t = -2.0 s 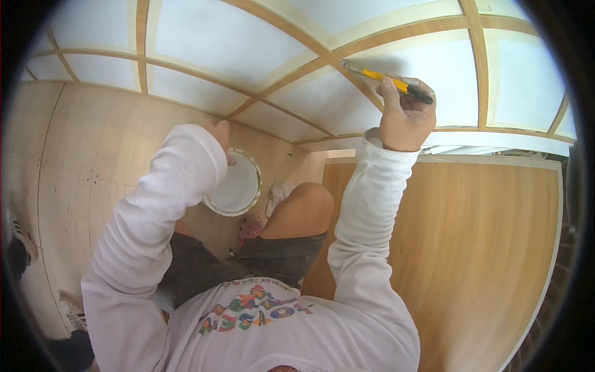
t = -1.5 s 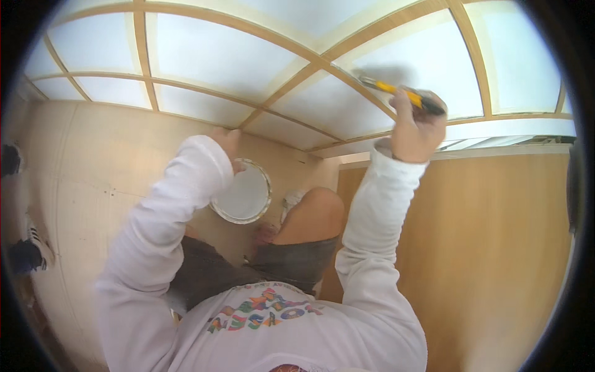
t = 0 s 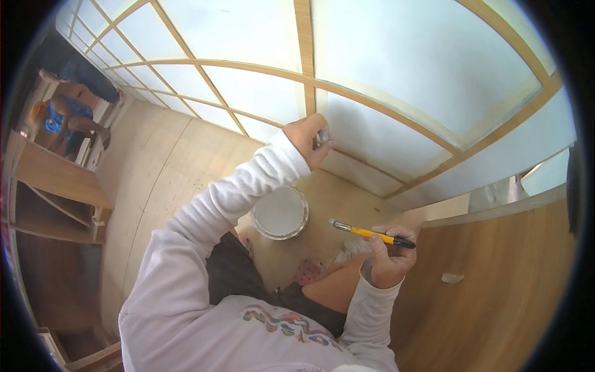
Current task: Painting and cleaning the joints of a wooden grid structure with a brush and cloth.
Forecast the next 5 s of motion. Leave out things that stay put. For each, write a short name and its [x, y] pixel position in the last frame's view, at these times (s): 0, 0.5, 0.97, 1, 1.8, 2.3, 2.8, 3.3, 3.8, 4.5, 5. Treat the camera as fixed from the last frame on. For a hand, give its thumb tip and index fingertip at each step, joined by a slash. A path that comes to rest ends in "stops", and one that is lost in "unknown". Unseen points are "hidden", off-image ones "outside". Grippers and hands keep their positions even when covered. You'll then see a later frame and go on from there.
paintbrush with yellow and black handle: [372, 235] [351, 211] [332, 205] [332, 206] [315, 203] [344, 194] [337, 190] [331, 190] [329, 190] [327, 190] [287, 211]
small grey-white cloth: [323, 136] [292, 119] hidden hidden hidden hidden hidden hidden hidden hidden hidden
left hand: [328, 149]/[326, 132] [303, 122]/[291, 119] [236, 124]/[236, 129] [235, 129]/[234, 133] [251, 144]/[248, 143] [248, 146]/[244, 143] [251, 145]/[244, 147] [247, 146]/[241, 148] [246, 145]/[242, 148] [240, 136]/[238, 139] [245, 139]/[242, 142]
right hand: [374, 239]/[391, 232] [358, 217]/[372, 208] [348, 195]/[360, 187] [349, 193]/[360, 185] [316, 208]/[315, 189] [327, 195]/[330, 196] [330, 198]/[331, 198] [320, 197]/[324, 197] [317, 200]/[321, 198] [326, 205]/[330, 201] [286, 239]/[290, 219]

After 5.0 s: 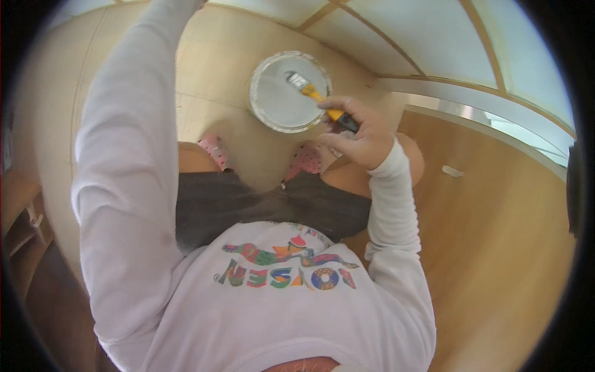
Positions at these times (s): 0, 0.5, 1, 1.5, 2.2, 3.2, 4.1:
paintbrush with yellow and black handle: [320, 100] [324, 88] [321, 93] [290, 85] [334, 94] [307, 115] [501, 112]
left hand: [189, 7]/[183, 12] [190, 9]/[183, 13] [193, 17]/[185, 19] [198, 22]/[191, 24] [198, 24]/[192, 25] [197, 14]/[190, 15] [189, 17]/[183, 21]
right hand: [326, 140]/[324, 110] [315, 99]/[321, 85] [319, 102]/[318, 88] [290, 92]/[286, 82] [343, 105]/[347, 90] [310, 115]/[315, 110] [503, 134]/[513, 131]

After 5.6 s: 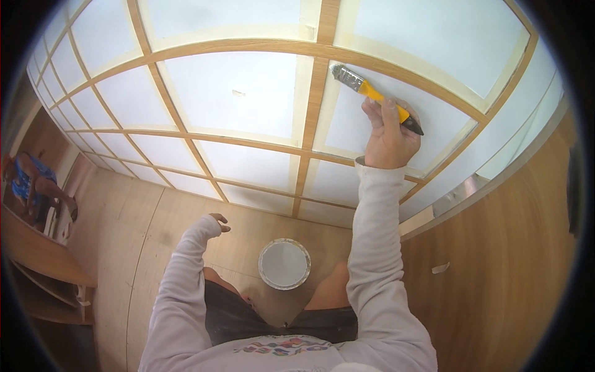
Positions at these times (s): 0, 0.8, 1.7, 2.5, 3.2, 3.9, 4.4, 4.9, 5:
paintbrush with yellow and black handle: [375, 96] [371, 97] [373, 104] [351, 152] [350, 149] [349, 155] [348, 160] [345, 155] [349, 150]
right hand: [387, 101]/[391, 98] [374, 98]/[387, 99] [377, 102]/[384, 102] [349, 149]/[357, 147] [347, 149]/[355, 148] [347, 155]/[352, 154] [344, 155]/[350, 154] [343, 152]/[348, 149] [347, 146]/[353, 143]

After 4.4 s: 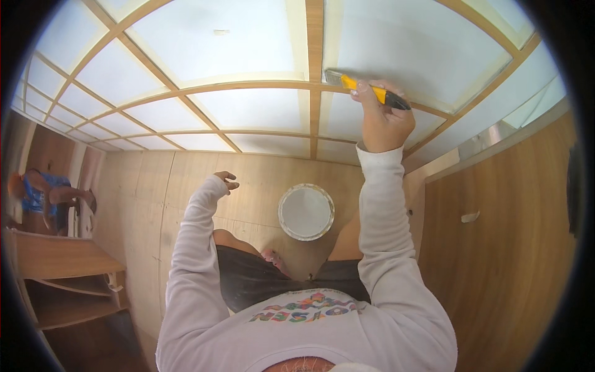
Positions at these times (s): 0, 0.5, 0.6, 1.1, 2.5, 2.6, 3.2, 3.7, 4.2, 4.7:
paintbrush with yellow and black handle: [365, 89] [362, 84] [366, 77] [370, 71] [360, 90] [359, 94] [370, 93] [361, 89] [406, 99] [337, 191]
left hand: [239, 186]/[233, 178] [240, 185]/[234, 178] [239, 185]/[234, 178] [238, 186]/[233, 179] [235, 190]/[230, 185] [236, 190]/[230, 186] [235, 189]/[230, 185] [234, 190]/[229, 186] [246, 181]/[241, 177] [240, 161]/[236, 163]
right hand: [361, 84]/[367, 82] [358, 80]/[364, 78] [362, 72]/[369, 69] [368, 65]/[377, 64] [356, 90]/[365, 89] [355, 95]/[364, 92] [369, 92]/[373, 90] [358, 87]/[362, 84] [406, 98]/[410, 94] [336, 193]/[338, 184]

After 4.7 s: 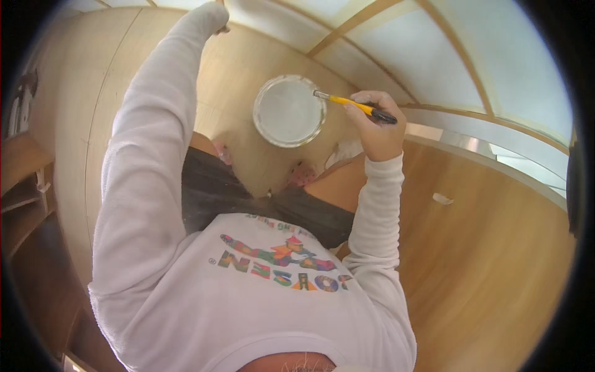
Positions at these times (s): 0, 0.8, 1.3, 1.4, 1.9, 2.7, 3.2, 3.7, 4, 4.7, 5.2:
paintbrush with yellow and black handle: [354, 105] [295, 108] [304, 115] [293, 123] [345, 107] [372, 123] [355, 116] [346, 120] outside hidden hidden
left hand: [221, 29]/[215, 30] [243, 39]/[239, 40] [244, 29]/[241, 29] [243, 26]/[240, 26] [237, 28]/[231, 29] [237, 30]/[230, 33] [236, 37]/[229, 37] [225, 43]/[217, 44] [269, 25]/[263, 13] [279, 86]/[288, 74] [276, 83]/[285, 72]
right hand: [353, 107]/[359, 98] [291, 111]/[296, 103] [302, 124]/[306, 113] [293, 128]/[296, 117] [356, 115]/[360, 106] [398, 129]/[391, 125] [374, 124]/[370, 128] [347, 136]/[348, 120] [376, 11]/outside unknown

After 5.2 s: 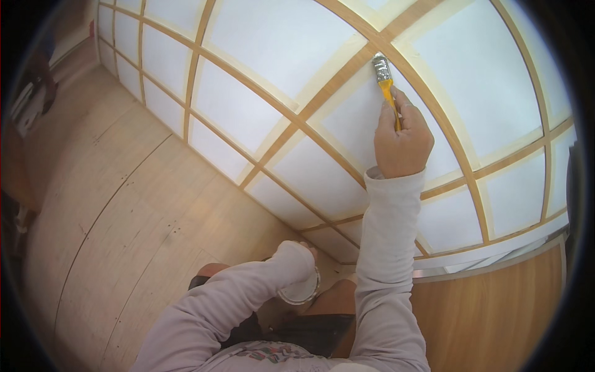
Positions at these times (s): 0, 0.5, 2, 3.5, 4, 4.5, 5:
paintbrush with yellow and black handle: [388, 95] [379, 86] [356, 108] [336, 179] [360, 189] [344, 258] [339, 267]
left hand: [302, 266]/[304, 257] [301, 265]/[303, 256] [300, 260]/[299, 255] [304, 263]/[305, 260] [311, 269]/[311, 267] [334, 298]/[335, 295] [341, 320]/[343, 318]
right hand: [391, 108]/[395, 89] [377, 101]/[381, 88] [357, 122]/[357, 109] [341, 187]/[347, 170] [358, 204]/[373, 184] [342, 266]/[345, 256] [338, 273]/[341, 264]

